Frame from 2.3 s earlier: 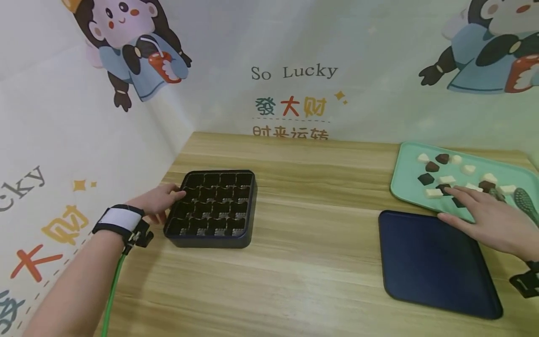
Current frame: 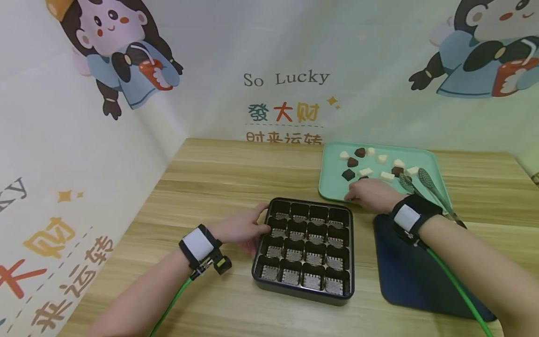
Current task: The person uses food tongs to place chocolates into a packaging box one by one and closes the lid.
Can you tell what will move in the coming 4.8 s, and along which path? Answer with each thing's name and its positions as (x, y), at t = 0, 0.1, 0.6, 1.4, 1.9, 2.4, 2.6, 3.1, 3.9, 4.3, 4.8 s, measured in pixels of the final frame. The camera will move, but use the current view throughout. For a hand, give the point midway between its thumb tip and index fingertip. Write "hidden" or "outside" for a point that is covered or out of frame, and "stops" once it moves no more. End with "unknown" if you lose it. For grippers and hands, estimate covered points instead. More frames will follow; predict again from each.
dark compartmented chocolate box: (305, 249) (311, 251) (330, 257) stops
mint green tray: (383, 176) (380, 177) (364, 176) (360, 176) stops
perforated food tongs: (427, 192) (427, 192) (427, 192) (427, 192) (427, 192) (427, 192) (427, 192) (411, 184) (414, 183) (400, 184) (393, 173)
left hand: (266, 212) (271, 215) (284, 221) (283, 214) (277, 182) (286, 179) (288, 185) (290, 187) (292, 187) (286, 201) (290, 207)
right hand: (337, 201) (333, 201) (322, 203) (326, 196) (367, 200) (386, 190) (395, 186) (395, 197) (407, 190) (403, 193) (400, 192)

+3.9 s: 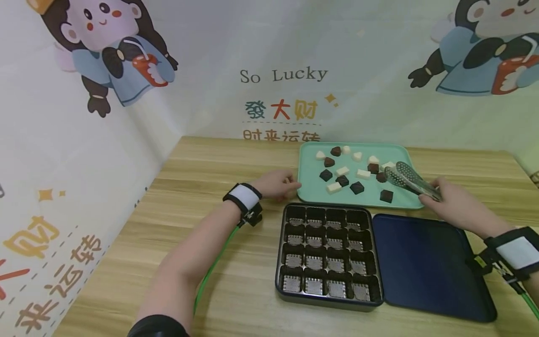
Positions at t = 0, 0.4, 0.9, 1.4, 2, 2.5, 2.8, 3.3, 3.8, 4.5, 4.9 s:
perforated food tongs: (416, 183) (402, 184) (394, 172) (395, 179) (381, 180) (331, 166) (312, 191) (292, 203) (300, 191) (328, 151) (373, 160)
dark square chocolate: (387, 196) (387, 196) (387, 196) (387, 196) (386, 194) (340, 190) (297, 210) hidden hidden (296, 222) (296, 222)
left hand: (289, 186) (283, 201) (287, 206) (287, 207) (286, 208) stops
right hand: (405, 189) (402, 193) (399, 192) (404, 188) (400, 191) (362, 187) (320, 201) (297, 194) (285, 202) (351, 187) (381, 174)

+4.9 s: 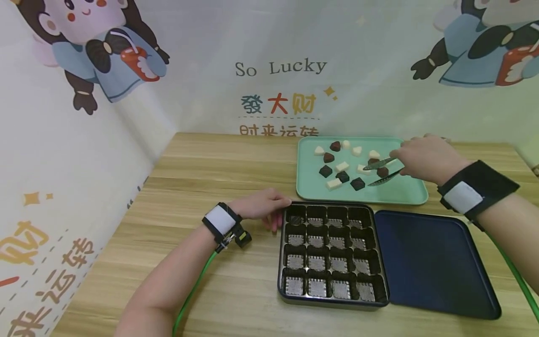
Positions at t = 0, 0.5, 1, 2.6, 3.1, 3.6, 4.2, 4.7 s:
perforated food tongs: (389, 168) (371, 171) (372, 173) hidden (343, 182) (347, 166) (337, 170) (336, 165)
dark square chocolate: (357, 183) (357, 183) (356, 179) hidden (315, 222) stops
right hand: (382, 171) (369, 165) (369, 172) unknown

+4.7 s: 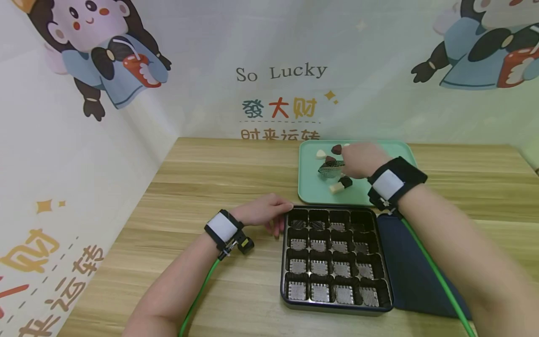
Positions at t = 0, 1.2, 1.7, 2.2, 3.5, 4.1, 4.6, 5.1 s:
perforated food tongs: (338, 168) (346, 215) (361, 196) (374, 179) (359, 172) (385, 205) (363, 219) (360, 219)
dark square chocolate: (323, 170) (337, 219) (337, 223) stops
dark square chocolate: (345, 182) (345, 182) (345, 182) (345, 182) (349, 178) (362, 214) hidden hidden
right hand: (338, 170) (346, 202) unknown

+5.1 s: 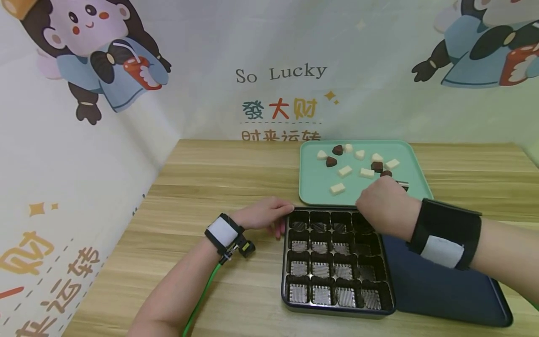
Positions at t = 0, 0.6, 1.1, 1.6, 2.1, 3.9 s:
perforated food tongs: (362, 219) (363, 178) (349, 178) (348, 179) (340, 201) hidden
white rectangular chocolate: (338, 188) (338, 188) (338, 188) (333, 185) (312, 203) hidden
right hand: (359, 204) (361, 172) (350, 172) (350, 176) (338, 202) (295, 217)

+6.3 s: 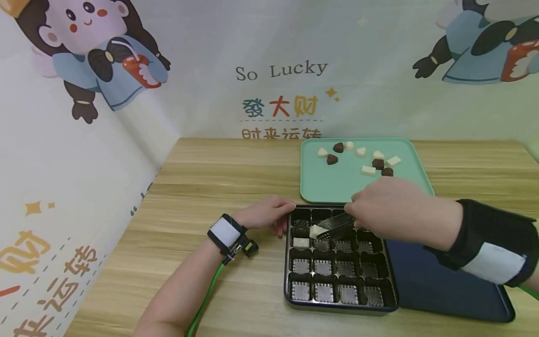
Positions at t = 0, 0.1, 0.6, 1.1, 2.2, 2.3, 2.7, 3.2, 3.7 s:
perforated food tongs: (339, 224) (336, 228) (333, 214) (330, 202) (386, 162) (386, 164) (387, 167) (384, 177) (374, 229)
white rectangular chocolate: (318, 231) (319, 234) hidden hidden (321, 243) stops
white rectangular chocolate: (368, 170) (368, 170) (368, 170) (368, 170) (368, 170) (368, 170) (367, 169) (358, 180) (348, 235)

